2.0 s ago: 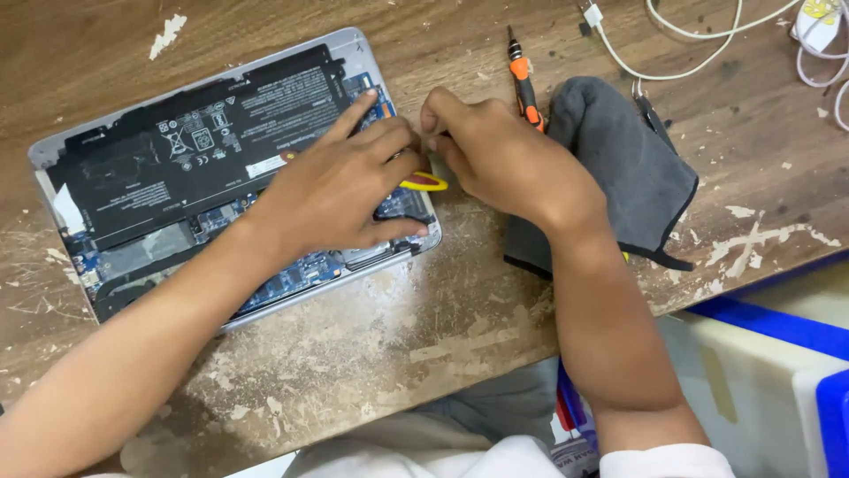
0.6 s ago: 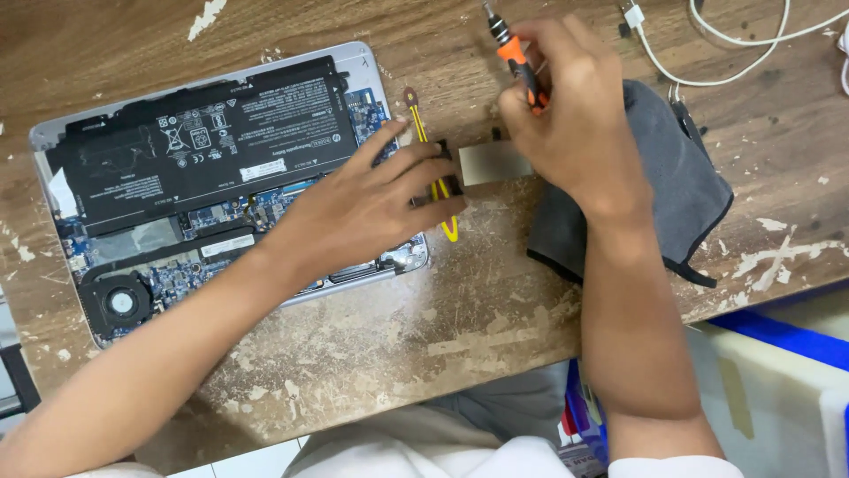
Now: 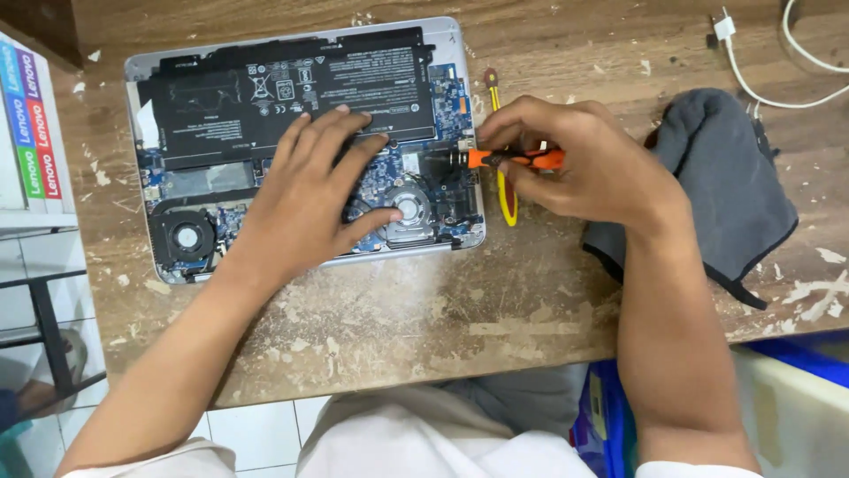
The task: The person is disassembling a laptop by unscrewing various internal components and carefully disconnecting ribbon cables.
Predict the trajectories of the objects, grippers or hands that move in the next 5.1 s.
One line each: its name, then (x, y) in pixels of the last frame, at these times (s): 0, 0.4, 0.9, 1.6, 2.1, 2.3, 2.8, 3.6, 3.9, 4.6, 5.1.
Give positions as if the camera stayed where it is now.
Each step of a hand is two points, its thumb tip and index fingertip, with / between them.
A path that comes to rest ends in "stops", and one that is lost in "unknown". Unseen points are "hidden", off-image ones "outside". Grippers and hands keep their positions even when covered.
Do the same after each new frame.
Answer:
orange and black screwdriver: (504, 158) (480, 169) (444, 176) (411, 192) (415, 189) (422, 189) (421, 194) (443, 182) (440, 180) (441, 144) (422, 157)
left hand: (402, 217)/(384, 137) (402, 212)/(388, 137) (406, 226)/(390, 151) (385, 211)/(388, 186) (386, 207)/(385, 201) (388, 208)/(387, 202) (385, 194)/(384, 188) (365, 180)/(375, 172) (363, 198)/(359, 195) (375, 213)/(369, 193) (376, 213)/(371, 192)
right hand: (510, 167)/(482, 140) (473, 181)/(480, 174) (439, 187)/(471, 107) (424, 197)/(444, 147) (430, 195)/(448, 147) (436, 193)/(457, 148) (437, 195)/(454, 149) (445, 181)/(481, 133) (448, 181)/(480, 134) (454, 132)/(493, 100) (436, 151)/(471, 120)

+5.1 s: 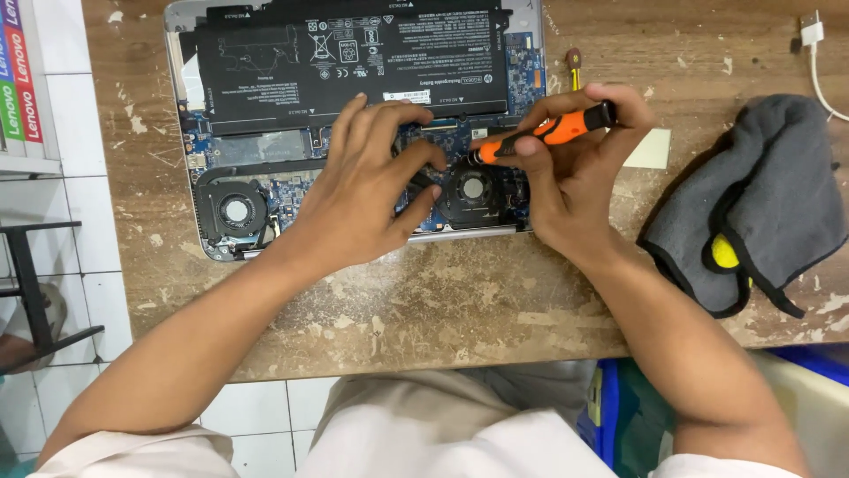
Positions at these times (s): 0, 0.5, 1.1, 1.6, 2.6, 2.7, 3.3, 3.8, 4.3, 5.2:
open silver laptop: (358, 122) (358, 122) (358, 122) (364, 128) (355, 140) (349, 146) (372, 152) (323, 174) (320, 166) (342, 200)
orange and black screwdriver: (533, 137) (532, 133) (601, 119) (584, 103) (596, 110) (592, 112) (545, 134) (563, 114) (543, 97) (556, 122)
left hand: (438, 191)/(436, 168) (438, 190)/(438, 168) (465, 226)/(448, 146) (528, 253)/(533, 134) (459, 308)/(510, 247) (434, 320)/(489, 268) (307, 319)/(358, 323) (245, 303)/(249, 294) (257, 294)/(173, 238) (181, 228)/(160, 139)
right hand: (530, 131)/(586, 102) (524, 129)/(578, 96) (604, 107)/(664, 39) (572, 113)/(586, 51) (583, 119)/(596, 65) (580, 121)/(586, 64) (535, 147)/(525, 78) (549, 121)/(549, 57) (537, 109)/(513, 39) (548, 134)/(545, 72)

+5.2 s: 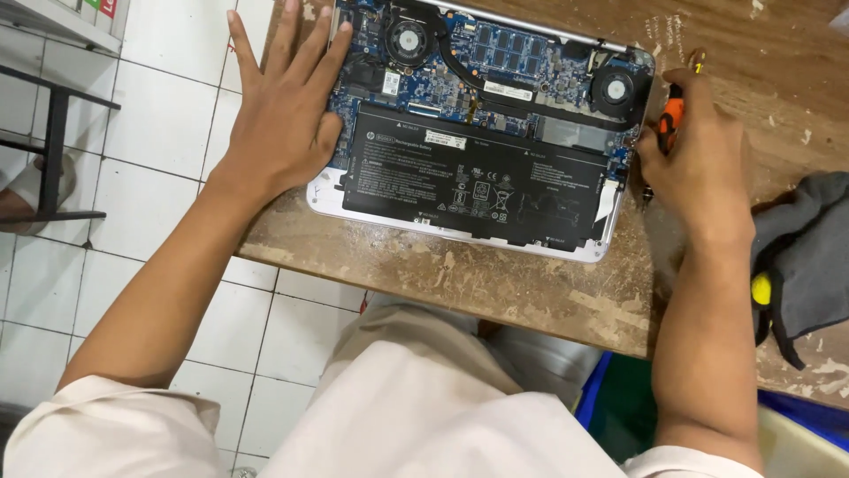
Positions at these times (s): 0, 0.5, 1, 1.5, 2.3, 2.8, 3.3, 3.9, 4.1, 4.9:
open silver laptop: (478, 129) (486, 129) (499, 128) (500, 141) stops
orange and black screwdriver: (667, 126) (686, 153) (698, 150) (659, 164) (620, 121) (595, 129) (593, 127) (578, 122) (590, 115) (584, 127)
left hand: (345, 102)/(350, 23) (338, 114)/(347, 17) (503, 257)/(513, 174) (507, 248)/(515, 165) (529, 257)/(528, 159) (532, 257)/(529, 160) (532, 255)/(528, 161) (533, 254)/(527, 161) (541, 248)/(526, 158) (587, 139)/(613, 104)
right hand: (656, 135)/(674, 81) (678, 167)/(673, 96) (676, 152)/(716, 81) (644, 151)/(711, 96) (575, 134)/(678, 90) (554, 141)/(633, 98) (540, 138)/(625, 99) (562, 144)/(591, 106) (549, 145)/(612, 90) (573, 144)/(616, 96)

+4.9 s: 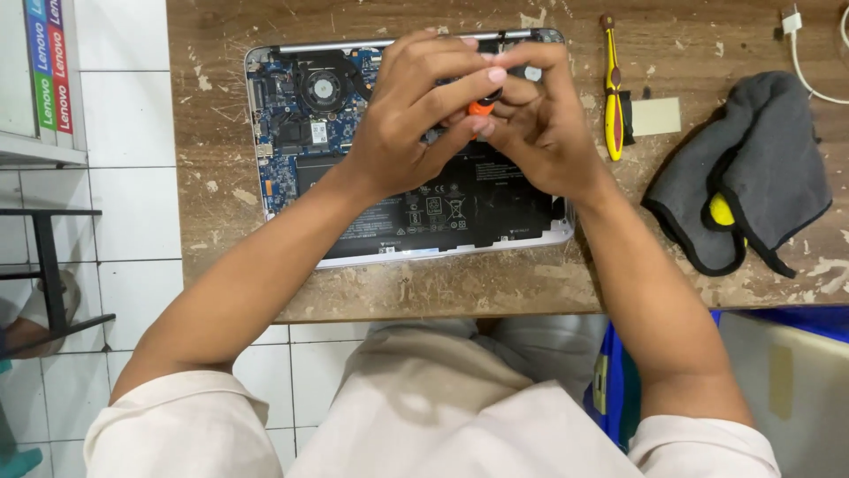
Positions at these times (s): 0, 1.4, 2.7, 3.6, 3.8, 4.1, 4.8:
orange and black screwdriver: (480, 109) (480, 99) (472, 93) (472, 99) (470, 101) (472, 102) (441, 68)
left hand: (486, 120)/(494, 81) (490, 111)/(488, 80) (471, 97)/(481, 68) (458, 92)/(477, 68) (493, 109)/(473, 78) (463, 93)/(477, 70) (432, 50)/(401, 19)
right hand: (480, 128)/(499, 72) (474, 125)/(466, 123) (475, 120)/(448, 108) (476, 125)/(451, 102) (457, 136)/(467, 118) (464, 144)/(454, 108) (493, 110)/(474, 86)

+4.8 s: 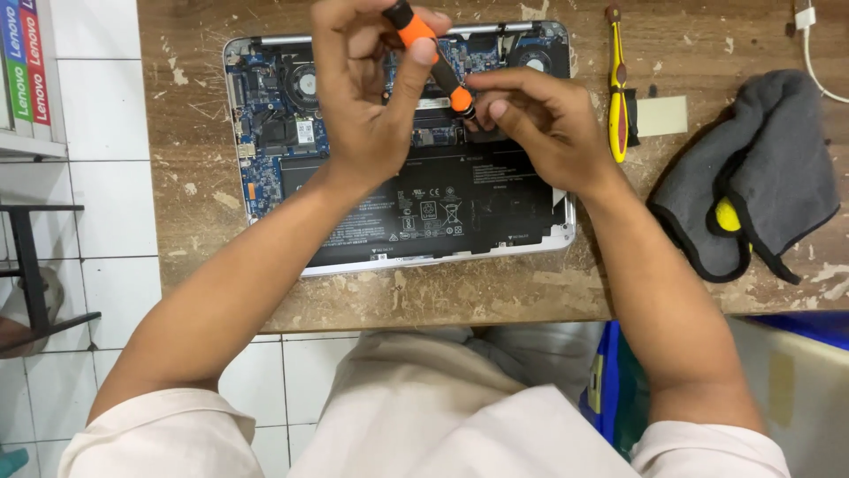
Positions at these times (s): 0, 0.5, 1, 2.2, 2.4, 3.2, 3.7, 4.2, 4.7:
orange and black screwdriver: (435, 64) (420, 54) (418, 55) (403, 83) (394, 85) (374, 91) (382, 91) stops
yellow and red toothbrush: (617, 85) (617, 85) (617, 85) (617, 85) (617, 85) (617, 85) (617, 85) (648, 74) (635, 71)
short black ribbon cable: (631, 117) (631, 117) (631, 117) (631, 117) (631, 117) (608, 126) (603, 134) (604, 101) (604, 101)
tiny black screw: hidden (485, 116) hidden hidden hidden hidden hidden hidden (622, 137)
left hand: (425, 44)/(391, 9) (399, 28)/(350, 6) (395, 31)/(341, 19) (384, 56)/(341, 32) (372, 62)/(330, 39) (349, 70)/(311, 34) (357, 70)/(323, 40) (361, 67)/(324, 45) (363, 69)/(321, 47)
right hand: (490, 109)/(471, 83) (481, 131)/(488, 113) (539, 106)/(539, 101) (642, 130)/(613, 128) (659, 127)/(632, 114) (613, 144)/(606, 106) (606, 147)/(611, 113) (606, 94)/(618, 85) (625, 51)/(646, 38)

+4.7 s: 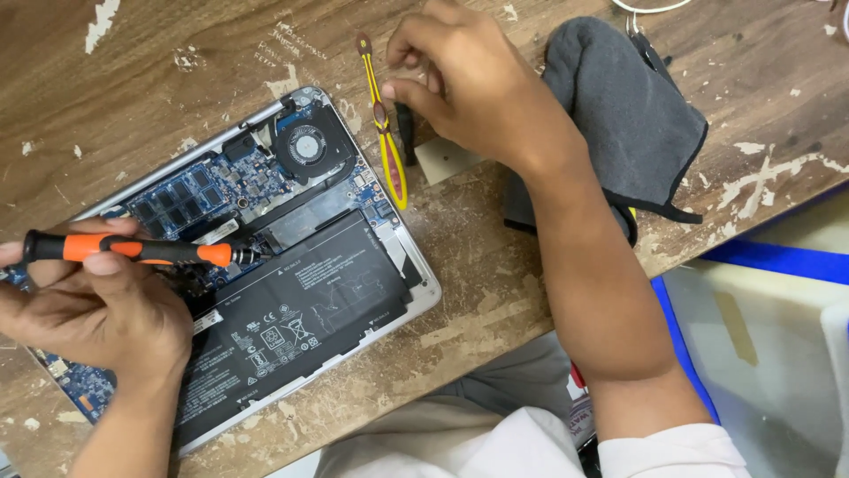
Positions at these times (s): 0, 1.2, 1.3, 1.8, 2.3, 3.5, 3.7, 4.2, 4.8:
orange and black screwdriver: (149, 251) (137, 288) (134, 280) (156, 263) (150, 269) (152, 305) (140, 305) (134, 297) (145, 296)
yellow and red toothbrush: (382, 123) (340, 160) stops
left hand: (98, 255)/(35, 260) (119, 306)/(48, 294) (120, 309)/(55, 292) (148, 290)/(111, 261) (125, 309)/(108, 266) (155, 332)/(116, 329) (169, 339)/(76, 329) (131, 324)/(78, 306) (153, 329)/(83, 313)
right hand: (388, 85)/(396, 66) (189, 315)/(170, 289) (175, 306)/(186, 291) (174, 292)/(202, 285) (169, 298)/(192, 285) (167, 305)/(176, 298) (180, 302)/(185, 298) (173, 302)/(175, 280) (174, 297)/(182, 285)

